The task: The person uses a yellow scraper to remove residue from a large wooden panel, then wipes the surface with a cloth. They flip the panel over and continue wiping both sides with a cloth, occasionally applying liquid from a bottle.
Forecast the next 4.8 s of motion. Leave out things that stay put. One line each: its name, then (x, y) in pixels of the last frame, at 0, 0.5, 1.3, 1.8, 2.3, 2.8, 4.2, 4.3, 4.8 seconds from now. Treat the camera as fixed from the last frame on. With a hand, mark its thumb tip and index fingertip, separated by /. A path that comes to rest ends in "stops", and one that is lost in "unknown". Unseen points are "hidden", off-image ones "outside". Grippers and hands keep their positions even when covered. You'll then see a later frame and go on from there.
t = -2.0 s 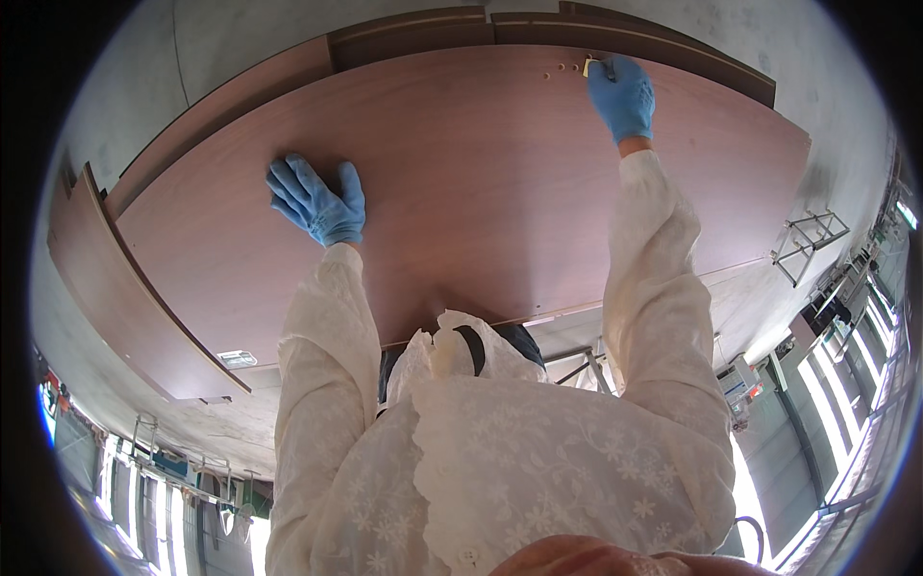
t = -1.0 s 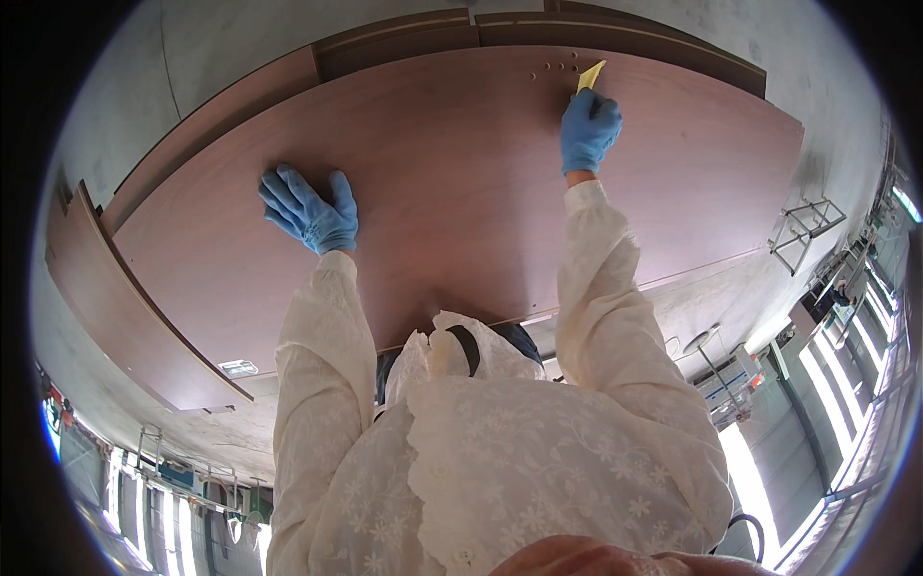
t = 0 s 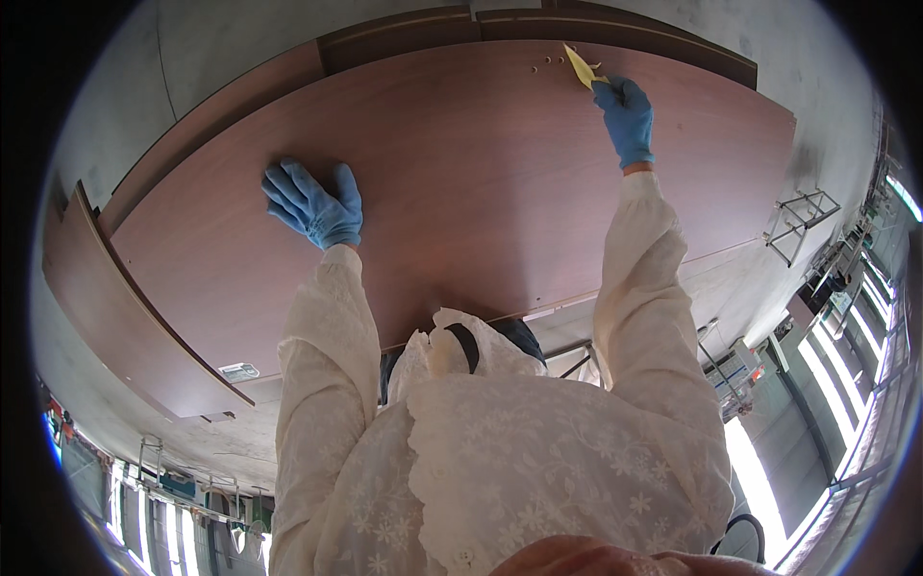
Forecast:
yellow strip of tape: (581, 68) (602, 54) (602, 69) (619, 48) (593, 50) (596, 55) (570, 126) (640, 82) (623, 63)
small metal scraper blade: (617, 91) hidden hidden hidden hidden hidden (598, 144) (647, 115) (626, 100)
right hand: (594, 87)/(597, 84) (587, 70)/(593, 71) (622, 77)/(626, 68) (633, 77)/(631, 70) (585, 83)/(589, 83) (588, 82)/(601, 78) (592, 130)/(594, 134) (638, 98)/(641, 104) (592, 73)/(602, 78)

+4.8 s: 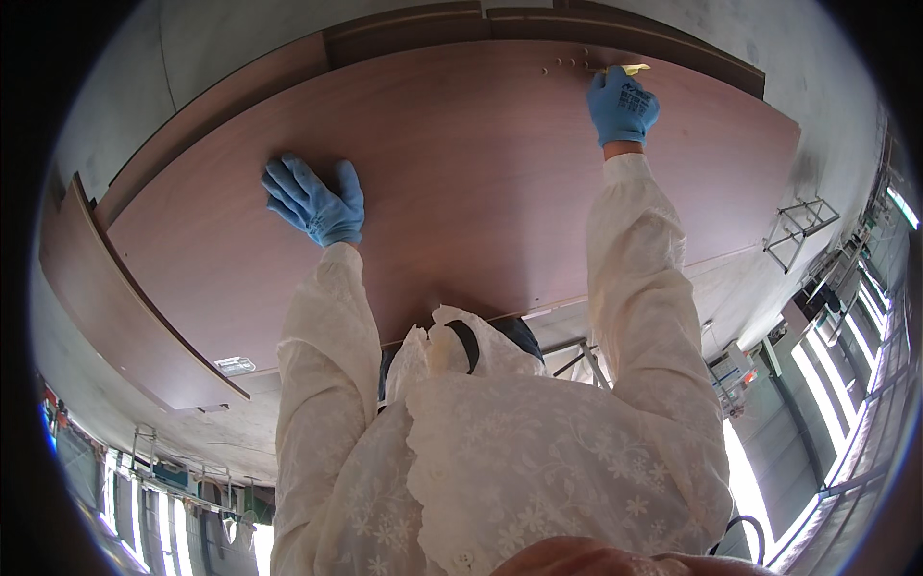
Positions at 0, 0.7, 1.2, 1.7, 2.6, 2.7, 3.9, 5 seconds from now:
yellow strip of tape: (632, 68) (612, 67) (623, 58) (630, 58) (634, 56) stops
small metal scraper blade: (634, 106) (609, 88) hidden hidden hidden hidden hidden hidden
right hand: (601, 76)/(610, 82) (605, 82)/(612, 88) (597, 72)/(609, 76) (597, 70)/(607, 74) (593, 68)/(600, 85) (592, 68)/(600, 85) (594, 76)/(601, 75) (620, 68)/(628, 70)

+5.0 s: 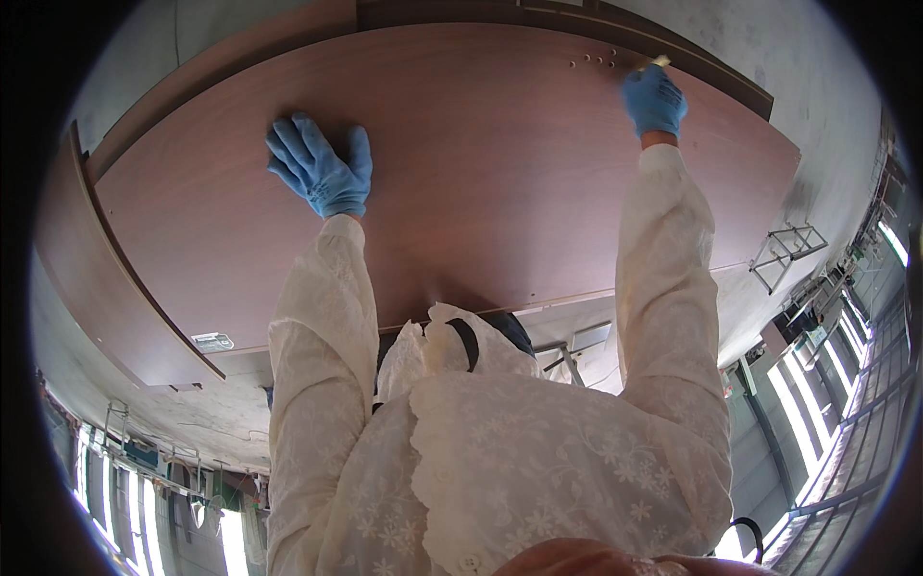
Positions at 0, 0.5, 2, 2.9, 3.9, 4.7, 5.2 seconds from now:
yellow strip of tape: (658, 62) (624, 103) (420, 371) (331, 417) (377, 456) (388, 429) hidden
small metal scraper blade: hidden hidden (406, 385) hidden (336, 459) hidden hidden
right hand: (639, 73)/(646, 76) (654, 122)/(640, 122) (417, 396)/(414, 373) (457, 427)/(439, 394) (381, 452)/(385, 455) (396, 426)/(401, 436) (376, 412)/(374, 408)

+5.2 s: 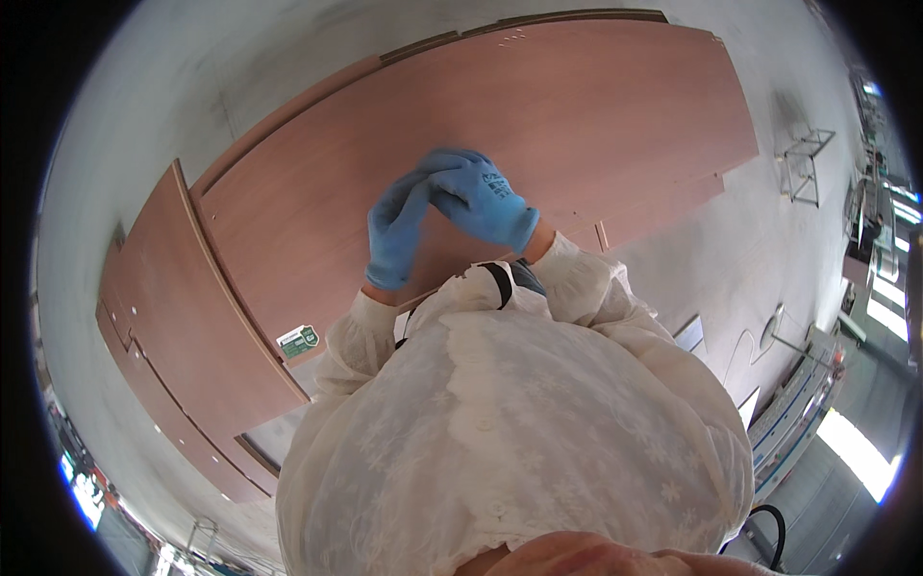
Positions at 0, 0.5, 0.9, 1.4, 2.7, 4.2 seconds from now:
small metal scraper blade: hidden hidden hidden (447, 342) (410, 500) hidden
left hand: (418, 192)/(429, 179) (445, 208)/(452, 207) (451, 225)/(456, 228) (421, 337)/(428, 323) (405, 507)/(402, 500) (377, 517)/(384, 511)
right hand: (435, 198)/(433, 192) (464, 213)/(452, 198) (468, 238)/(456, 232) (433, 345)/(418, 343) (402, 507)/(396, 506) (304, 508)/(302, 494)

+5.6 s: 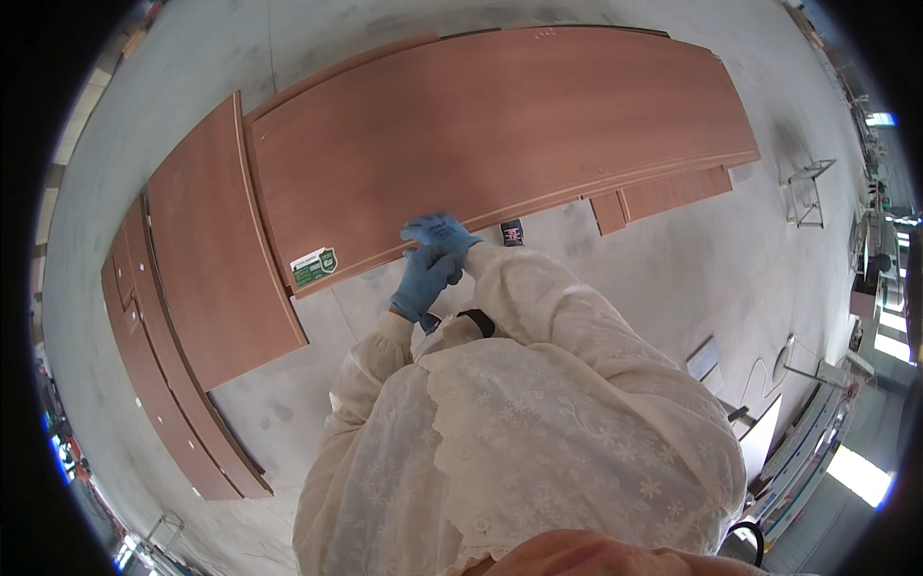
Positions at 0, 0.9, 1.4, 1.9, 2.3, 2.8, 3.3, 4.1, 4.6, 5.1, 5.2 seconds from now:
large reddish-brown wooden panel: (490, 130) (455, 136) (482, 140) (488, 146) (502, 155) (518, 159) (539, 138) (522, 154) (551, 131) (563, 125) (563, 127)
left hand: (453, 255)/(457, 262) (425, 248)/(435, 251) (443, 265)/(476, 256) (440, 301)/(467, 288) (435, 297)/(454, 282) (446, 261)/(465, 262) (527, 230)/(541, 229) (532, 247)/(543, 262) (529, 251)/(524, 258) (523, 247)/(523, 261) (521, 248)/(522, 261)
right hand: (413, 247)/(411, 234) (502, 133)/(501, 110) (518, 150)/(515, 128) (525, 62)/(530, 46) (549, 77)/(555, 61) (647, 184)/(655, 180) (632, 118)/(637, 108) (579, 49)/(579, 37) (571, 49)/(580, 47) (566, 51)/(576, 49) (565, 54)/(576, 52)

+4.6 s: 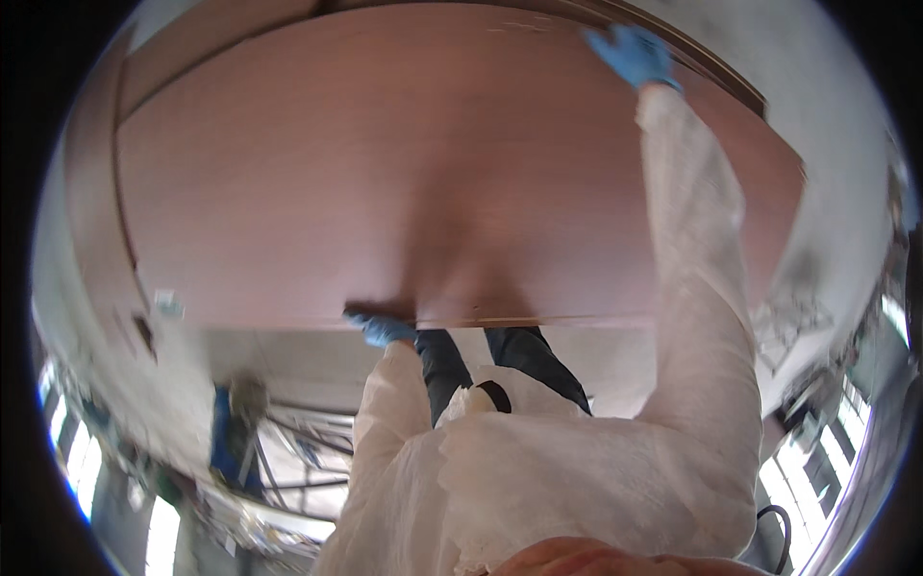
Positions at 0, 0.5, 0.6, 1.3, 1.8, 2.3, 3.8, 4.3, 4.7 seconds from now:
large reddish-brown wooden panel: (454, 161) (472, 163) (471, 165) (413, 185) (408, 190) (389, 184) (246, 400) (252, 460) (320, 495)
left hand: (349, 308)/(358, 297) (338, 306)/(355, 301) (336, 305)/(354, 300) (344, 322)/(359, 317) (349, 318)/(367, 315) (355, 303)/(378, 284) (310, 434)/(319, 409) (331, 486)/(331, 457) (392, 498)/(390, 471)
right hand: (590, 37)/(617, 42) (577, 37)/(605, 42) (574, 41)/(602, 46) (588, 76)/(608, 85) (611, 65)/(624, 69) (604, 72)/(623, 83) (155, 210)/(141, 127) (100, 368)/(95, 318) (185, 473)/(167, 443)

